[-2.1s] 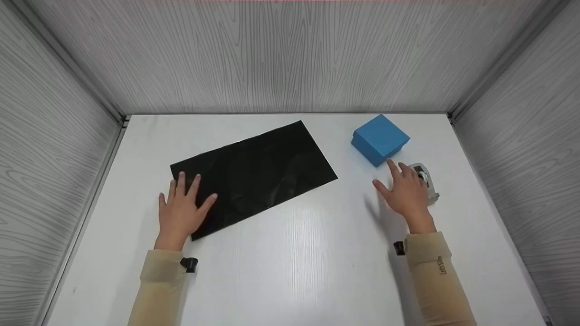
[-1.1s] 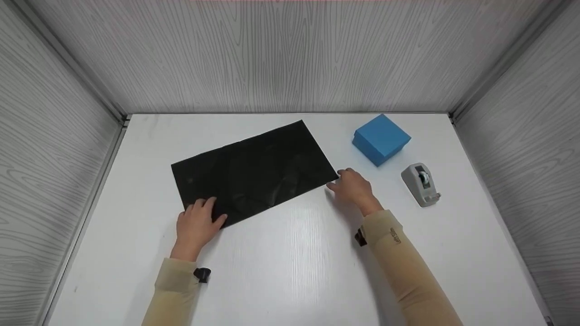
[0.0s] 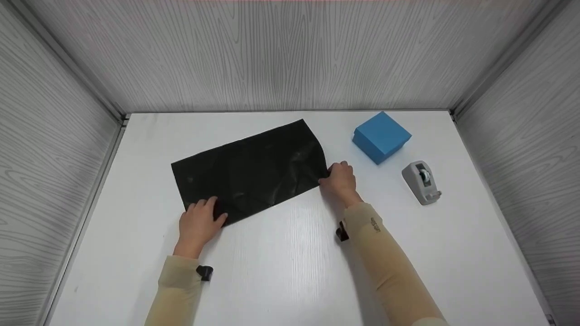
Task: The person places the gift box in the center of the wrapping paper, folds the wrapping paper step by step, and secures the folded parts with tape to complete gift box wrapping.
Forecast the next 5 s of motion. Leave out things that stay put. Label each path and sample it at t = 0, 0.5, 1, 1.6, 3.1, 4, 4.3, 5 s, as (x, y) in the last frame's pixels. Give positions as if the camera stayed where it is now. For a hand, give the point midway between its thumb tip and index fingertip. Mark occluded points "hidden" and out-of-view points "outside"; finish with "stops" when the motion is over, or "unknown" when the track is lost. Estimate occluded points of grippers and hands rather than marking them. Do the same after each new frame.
black wrapping paper sheet: (251, 177) (251, 175) (258, 178) (275, 189) (286, 198) (300, 214) stops
left hand: (217, 202) (215, 202) (214, 202) (204, 214) (205, 203) (218, 212) (217, 213) (237, 219)
right hand: (321, 173) (327, 155) (336, 167) (351, 192) (358, 197) (377, 218) (377, 218) (357, 218)

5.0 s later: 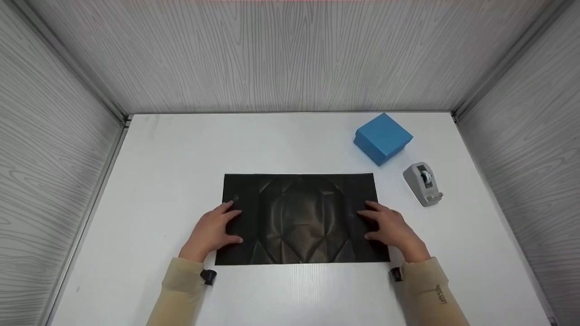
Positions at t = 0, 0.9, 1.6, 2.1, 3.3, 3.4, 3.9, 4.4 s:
blue gift box: (383, 139) (383, 139) (383, 139) (383, 139) (381, 138) (378, 138) (342, 140) (318, 146)
left hand: (238, 220) (237, 222) (238, 211) (246, 188) (271, 174) (273, 173) (283, 166) (288, 161)
right hand: (359, 219) (360, 219) (364, 192) (379, 152) (392, 140) (389, 141) (358, 139) (335, 144)

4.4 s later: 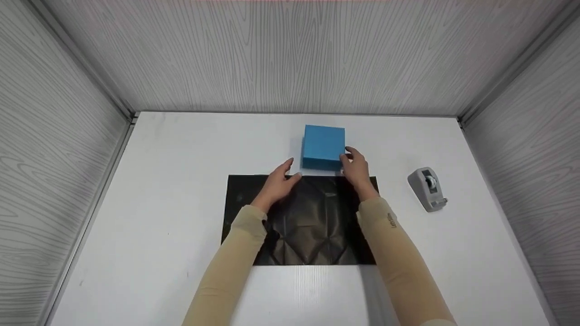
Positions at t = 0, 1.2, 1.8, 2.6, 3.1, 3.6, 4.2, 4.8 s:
black wrapping paper sheet: (304, 220) (304, 220) (304, 220) (304, 220) (304, 220) (304, 218) (303, 208) (303, 207)
blue gift box: (324, 148) (307, 154) (308, 181) (308, 209) (308, 209) (308, 208) (307, 198) (307, 197)
left hand: (293, 162) (281, 154) (283, 186) (283, 211) (273, 210) (259, 223) (260, 212) (262, 200)
right hand: (340, 146) (324, 153) (327, 183) (325, 211) (331, 211) (341, 220) (339, 209) (335, 192)

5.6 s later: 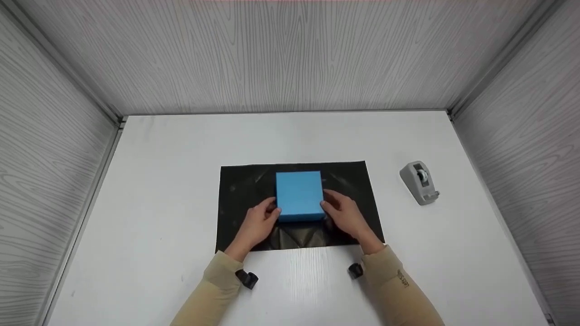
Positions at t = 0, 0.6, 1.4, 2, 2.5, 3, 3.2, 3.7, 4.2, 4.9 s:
black wrapping paper sheet: (296, 206) (296, 206) (296, 206) (297, 204) (297, 202) (296, 203) (298, 202) (298, 202) (291, 201) (278, 202)
left hand: (275, 199) (275, 200) (273, 200) (255, 214) (255, 212) unknown
right hand: (318, 192) (318, 193) (321, 193) (343, 210) (356, 202) (367, 201) (369, 200) (369, 205) (353, 197) (317, 202)

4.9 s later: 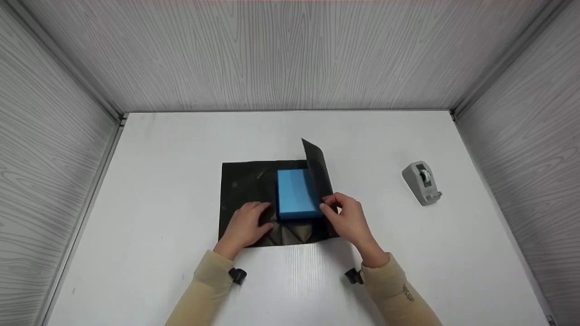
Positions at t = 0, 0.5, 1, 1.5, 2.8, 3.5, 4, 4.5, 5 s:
left hand: (267, 209) (266, 199) (275, 186) (282, 183) (280, 182) (279, 184) (278, 183) stops
right hand: (319, 202) (299, 205) (294, 212) (295, 213) (312, 191) (311, 191) (310, 190) (308, 188) (306, 181)

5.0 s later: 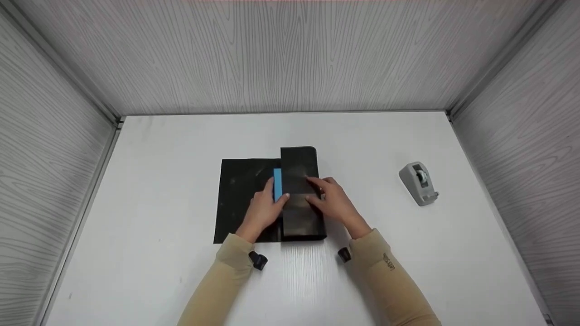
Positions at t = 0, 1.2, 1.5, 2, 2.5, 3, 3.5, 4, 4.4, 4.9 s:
left hand: (276, 180) (275, 181) (261, 188) (213, 190) (213, 194) (218, 192) (219, 185) (219, 188) (224, 190) (239, 187)

